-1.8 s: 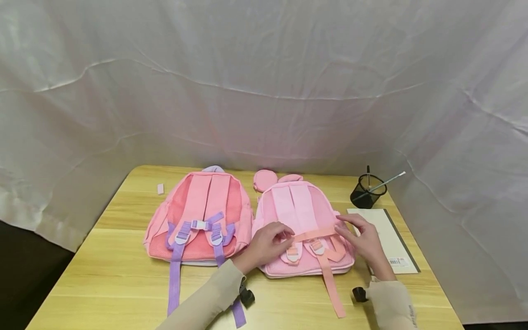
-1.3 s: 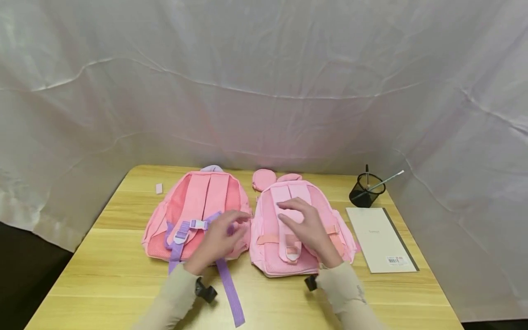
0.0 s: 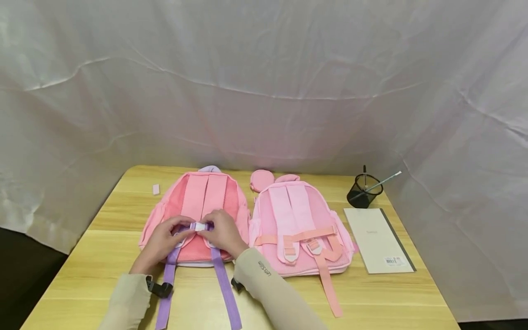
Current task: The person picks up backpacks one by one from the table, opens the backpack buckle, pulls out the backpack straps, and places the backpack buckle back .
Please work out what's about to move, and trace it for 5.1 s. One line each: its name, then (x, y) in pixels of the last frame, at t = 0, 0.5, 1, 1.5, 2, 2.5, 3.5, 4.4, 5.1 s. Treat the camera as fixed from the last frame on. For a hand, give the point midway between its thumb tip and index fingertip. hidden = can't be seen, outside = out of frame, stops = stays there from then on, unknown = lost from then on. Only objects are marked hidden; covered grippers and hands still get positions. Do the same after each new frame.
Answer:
left hand: (196, 226) (197, 227) (196, 228) (197, 227) (196, 228) (191, 222) (184, 219) (186, 222) (189, 222)

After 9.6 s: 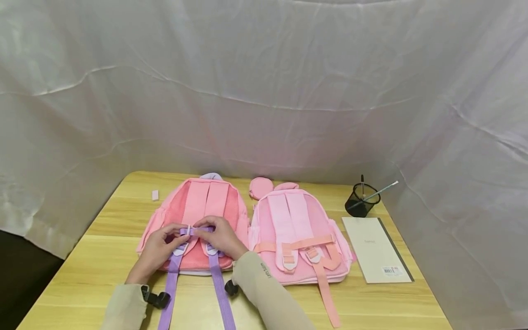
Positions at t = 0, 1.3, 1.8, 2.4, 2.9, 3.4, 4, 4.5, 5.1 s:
purple backpack chest strap with buckle: (190, 231) (189, 232) (189, 231) (190, 230) (192, 226) (195, 225) (198, 224) (200, 224) (204, 224)
left hand: (191, 233) (191, 233) (191, 233) (194, 231) (192, 231) (195, 235) (198, 233) (200, 232) (201, 236)
right hand: (195, 229) (197, 230) (198, 229) (194, 227) (199, 225) (200, 225) (203, 221) (204, 220) (210, 213)

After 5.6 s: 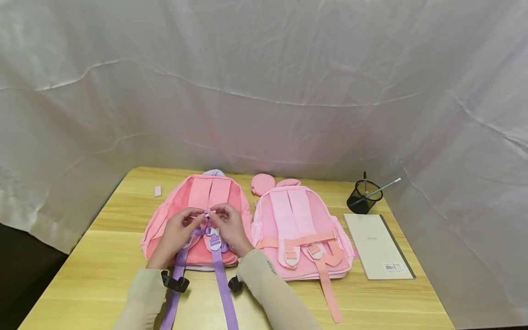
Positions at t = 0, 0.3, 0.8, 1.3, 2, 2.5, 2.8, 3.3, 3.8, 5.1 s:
left hand: (206, 214) (202, 212) (198, 212) (202, 216) (204, 218) (207, 224) stops
right hand: (213, 212) (208, 212) (207, 215) (207, 215) (208, 212) (210, 213) (212, 211) (214, 207) (215, 206) (217, 199)

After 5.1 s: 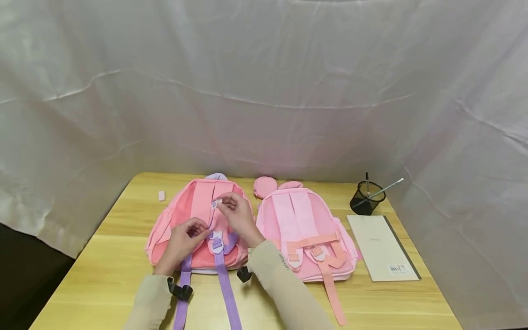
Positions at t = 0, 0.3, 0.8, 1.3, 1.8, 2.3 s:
purple backpack chest strap with buckle: (213, 214) (215, 215) (220, 215) (222, 218) (222, 222) (221, 223)
right hand: (219, 202) (225, 201) (234, 200) (241, 204) (242, 211) (243, 213)

